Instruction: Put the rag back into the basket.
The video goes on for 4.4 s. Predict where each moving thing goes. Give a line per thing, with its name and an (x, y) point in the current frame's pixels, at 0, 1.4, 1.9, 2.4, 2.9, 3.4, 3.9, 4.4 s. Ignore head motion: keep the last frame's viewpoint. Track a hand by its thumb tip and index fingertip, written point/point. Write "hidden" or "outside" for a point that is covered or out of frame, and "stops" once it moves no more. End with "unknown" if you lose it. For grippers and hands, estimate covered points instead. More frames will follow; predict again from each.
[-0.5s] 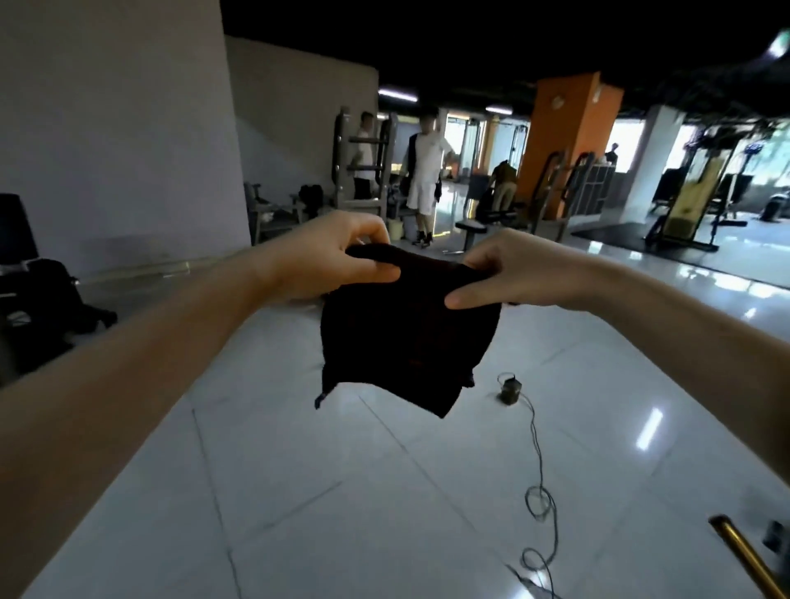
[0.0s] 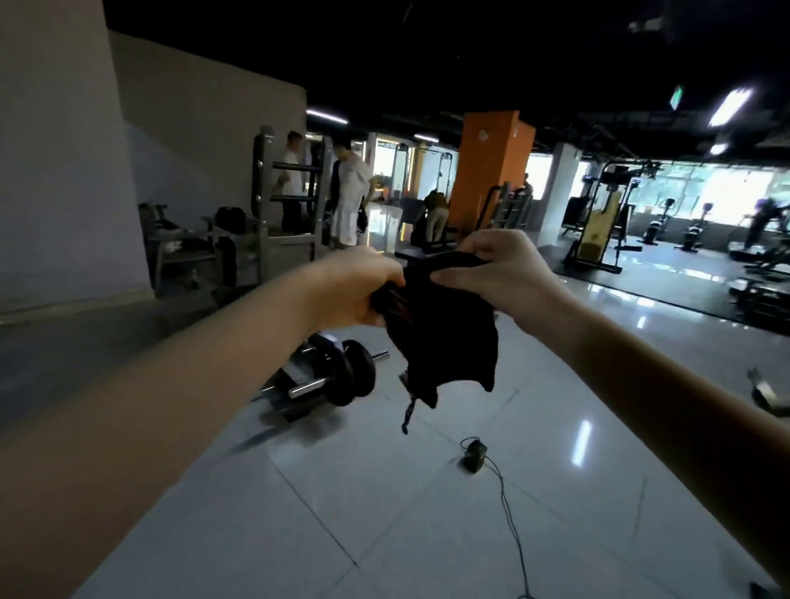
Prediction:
dark maroon rag: (442, 327) (635, 270) (700, 277) (744, 291) outside outside outside outside
left hand: (397, 282)/(403, 281) (631, 265)/(628, 259) (702, 269)/(706, 278) (741, 284)/(743, 287) outside outside outside outside
right hand: (432, 275)/(448, 271) (634, 267)/(635, 264) (699, 266)/(702, 272) (750, 291)/(755, 288) outside outside outside outside

